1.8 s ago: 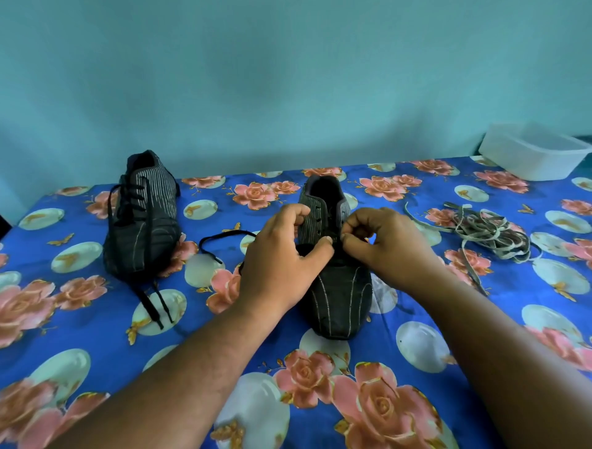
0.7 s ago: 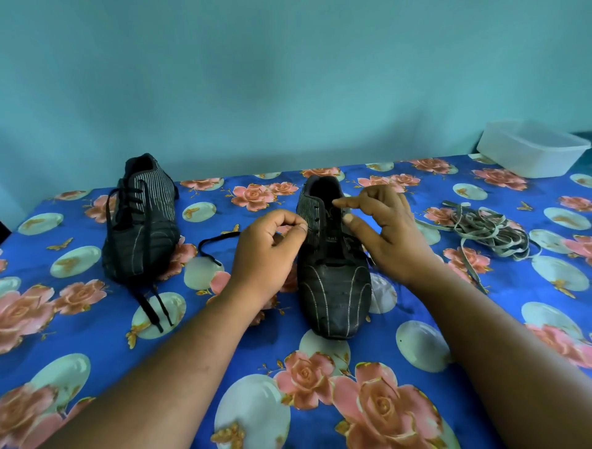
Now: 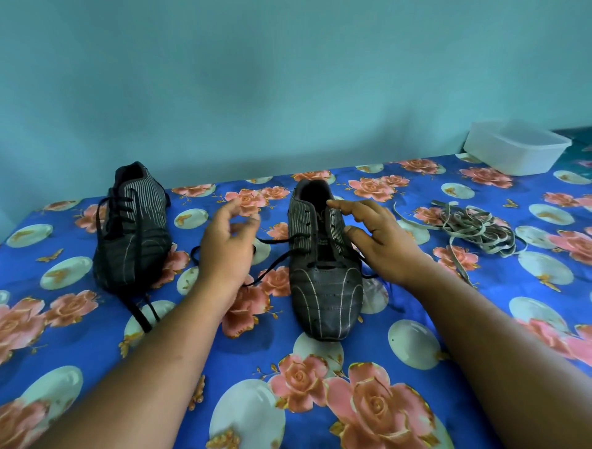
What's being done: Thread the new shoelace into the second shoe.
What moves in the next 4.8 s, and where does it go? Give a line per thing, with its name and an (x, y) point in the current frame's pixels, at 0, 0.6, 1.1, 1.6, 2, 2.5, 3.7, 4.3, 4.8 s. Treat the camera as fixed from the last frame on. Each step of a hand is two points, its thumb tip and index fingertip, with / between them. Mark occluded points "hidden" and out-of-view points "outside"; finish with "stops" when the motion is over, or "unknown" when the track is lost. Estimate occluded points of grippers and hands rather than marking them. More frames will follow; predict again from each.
black shoe with white stitching: (323, 260) (323, 260) (323, 260) (323, 260) (323, 261) (323, 261) (321, 265) (322, 260) (324, 274)
black shoelace: (273, 242) (266, 226) (306, 238) (271, 230) (303, 236) (297, 235) (300, 237) (311, 239) (206, 247)
left hand: (256, 213)/(247, 203) (226, 210)/(225, 214) (295, 232)/(293, 234) (233, 216)/(232, 219) (292, 229)/(290, 230) (282, 228)/(280, 234) (292, 225)/(287, 234) (300, 236)/(268, 265) (305, 224)/(306, 254)
right hand: (348, 228)/(332, 202) (349, 227)/(334, 201) (350, 224)/(334, 197) (349, 225)/(332, 199) (344, 226)/(332, 198) (343, 235)/(344, 236) (321, 240)/(320, 243) (353, 205)/(348, 209) (304, 255)/(308, 245)

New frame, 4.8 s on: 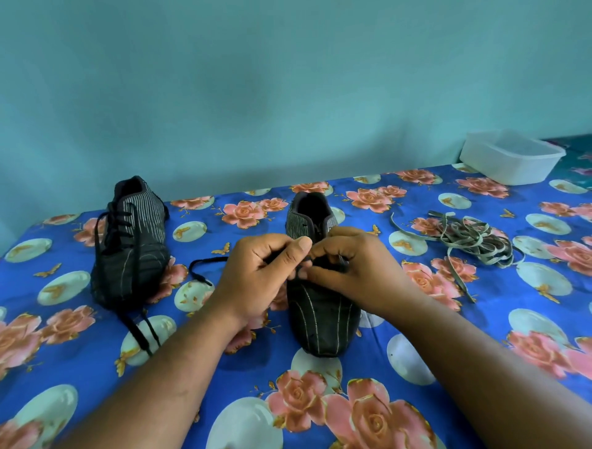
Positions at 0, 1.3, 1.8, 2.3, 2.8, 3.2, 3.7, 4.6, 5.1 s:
black shoe with white stitching: (321, 289) (321, 281) (322, 275) (323, 275) (324, 274) (322, 274) (323, 275) (322, 274) (325, 278)
black shoelace: (204, 263) (245, 248) (349, 241) (337, 249) (345, 234) (344, 247) (335, 249) (345, 242) (328, 260)
left hand: (302, 239)/(303, 268) (317, 252)/(313, 266) (309, 251)/(315, 262) (315, 255)/(316, 260) (305, 248)/(303, 256) (303, 253)/(302, 259) (305, 252)/(304, 257) (294, 242)/(294, 244) (319, 250)/(316, 254)
right hand: (302, 269)/(306, 259) (317, 256)/(313, 249) (375, 230)/(378, 232) (349, 232)/(338, 218) (376, 222)/(375, 226) (364, 225)/(358, 211) (348, 242)/(346, 243) (360, 237)/(362, 244) (333, 251)/(333, 254)

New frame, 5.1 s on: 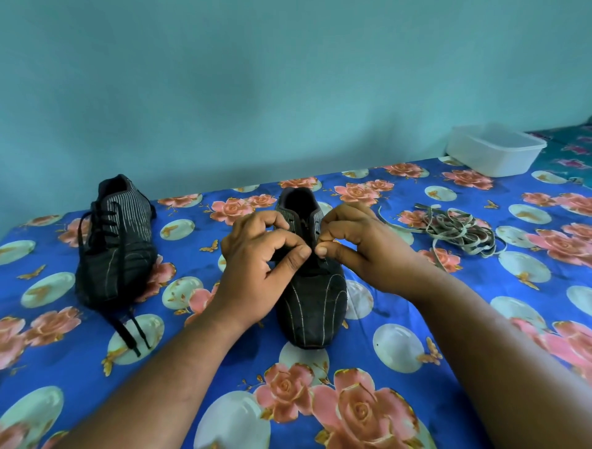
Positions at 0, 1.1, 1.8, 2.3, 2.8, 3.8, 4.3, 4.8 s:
black shoelace: (314, 255) (335, 230) (320, 251) (319, 241) (320, 241) (319, 240) (320, 249) (333, 231)
left hand: (304, 244)/(302, 248) (327, 223)/(322, 226) (314, 237)/(311, 221) (316, 242)/(312, 238) (316, 237)/(314, 237) (305, 247)/(306, 244) (307, 246)/(308, 241) (308, 238)/(306, 237)
right hand: (318, 245)/(319, 248) (339, 224)/(344, 235) (323, 240)/(330, 242) (323, 241)/(323, 243) (322, 230)/(324, 233) (330, 240)/(317, 217) (328, 248)/(326, 239) (348, 218)/(347, 223)

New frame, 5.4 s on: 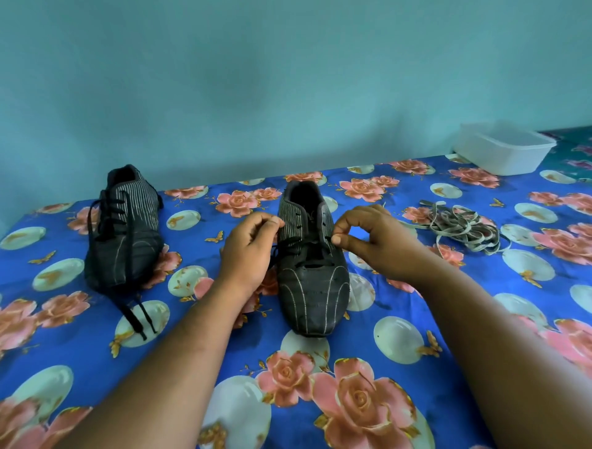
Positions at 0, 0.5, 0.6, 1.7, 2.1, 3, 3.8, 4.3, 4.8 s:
black shoe with white stitching: (311, 259) (312, 258) (311, 258) (310, 257) (313, 257) (316, 263) (326, 267) stops
black shoelace: (326, 243) (377, 211) (372, 213) (341, 229) (366, 234) (316, 232) (313, 241) (301, 237) (308, 243)
left hand: (276, 216)/(283, 224) (279, 224)/(283, 226) (284, 223)/(283, 228) (277, 229)/(278, 235) (293, 220)/(280, 218) (309, 225)/(294, 208) (303, 224)/(304, 221) (285, 218)/(287, 223) (302, 224)/(297, 222)
right hand: (332, 237)/(336, 238) (431, 190)/(433, 195) (393, 197)/(399, 188) (354, 222)/(362, 226) (410, 210)/(410, 212) (322, 226)/(322, 228) (317, 231)/(312, 227) (322, 228)/(318, 218) (325, 225)/(321, 219)

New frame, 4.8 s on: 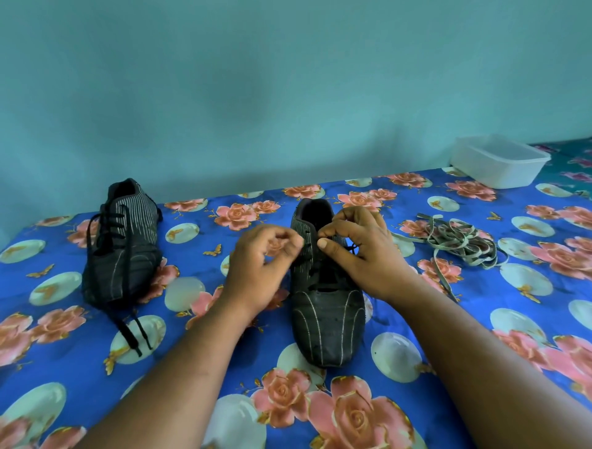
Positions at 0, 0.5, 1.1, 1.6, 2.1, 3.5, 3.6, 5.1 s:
black shoelace: (305, 257) (263, 237) (273, 237) (310, 259) (308, 258) (296, 246) (302, 254) (332, 229)
left hand: (299, 239)/(294, 237) (228, 223)/(224, 229) (249, 225)/(245, 233) (304, 244)/(298, 244) (297, 244)/(293, 247) (284, 237)/(274, 238) (292, 237)/(275, 257) (314, 253)/(313, 257)
right hand: (322, 241)/(318, 234) (321, 242)/(318, 235) (318, 245)/(316, 238) (327, 236)/(317, 234) (340, 230)/(341, 229) (318, 241)/(321, 237) (324, 236)/(327, 231) (336, 213)/(341, 218)

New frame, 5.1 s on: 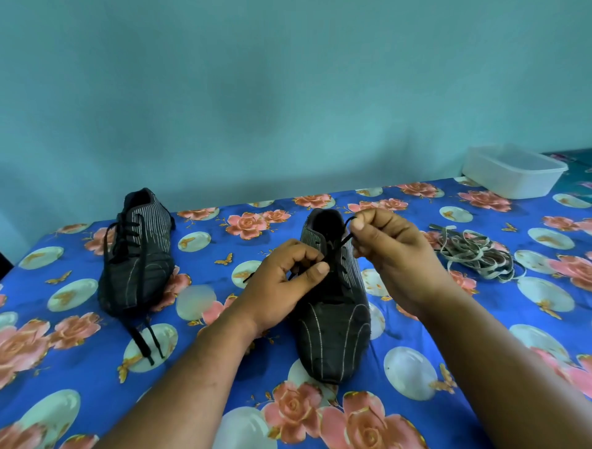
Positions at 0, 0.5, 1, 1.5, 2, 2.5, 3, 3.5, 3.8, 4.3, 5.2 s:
black shoelace: (344, 241) (392, 226) (400, 237) (369, 245) (355, 233) (348, 239) (350, 241) (345, 248) (339, 256) (341, 266) (348, 264)
left hand: (326, 264)/(325, 268) (330, 268)/(322, 270) (315, 248)/(312, 266) (357, 220)/(365, 209) (329, 232)/(328, 242) (341, 237)/(345, 232) (347, 237)/(345, 232) (344, 241)/(340, 238) (331, 246)/(329, 243) (333, 257)/(334, 253) (340, 250)/(336, 237)
right hand: (349, 225)/(353, 230) (457, 183)/(455, 195) (457, 185)/(450, 196) (371, 220)/(359, 223) (373, 225)/(374, 232) (353, 246)/(352, 237) (355, 243)/(349, 236) (350, 242)/(348, 234) (349, 249)/(333, 234) (356, 245)/(345, 235) (356, 257)/(356, 257)

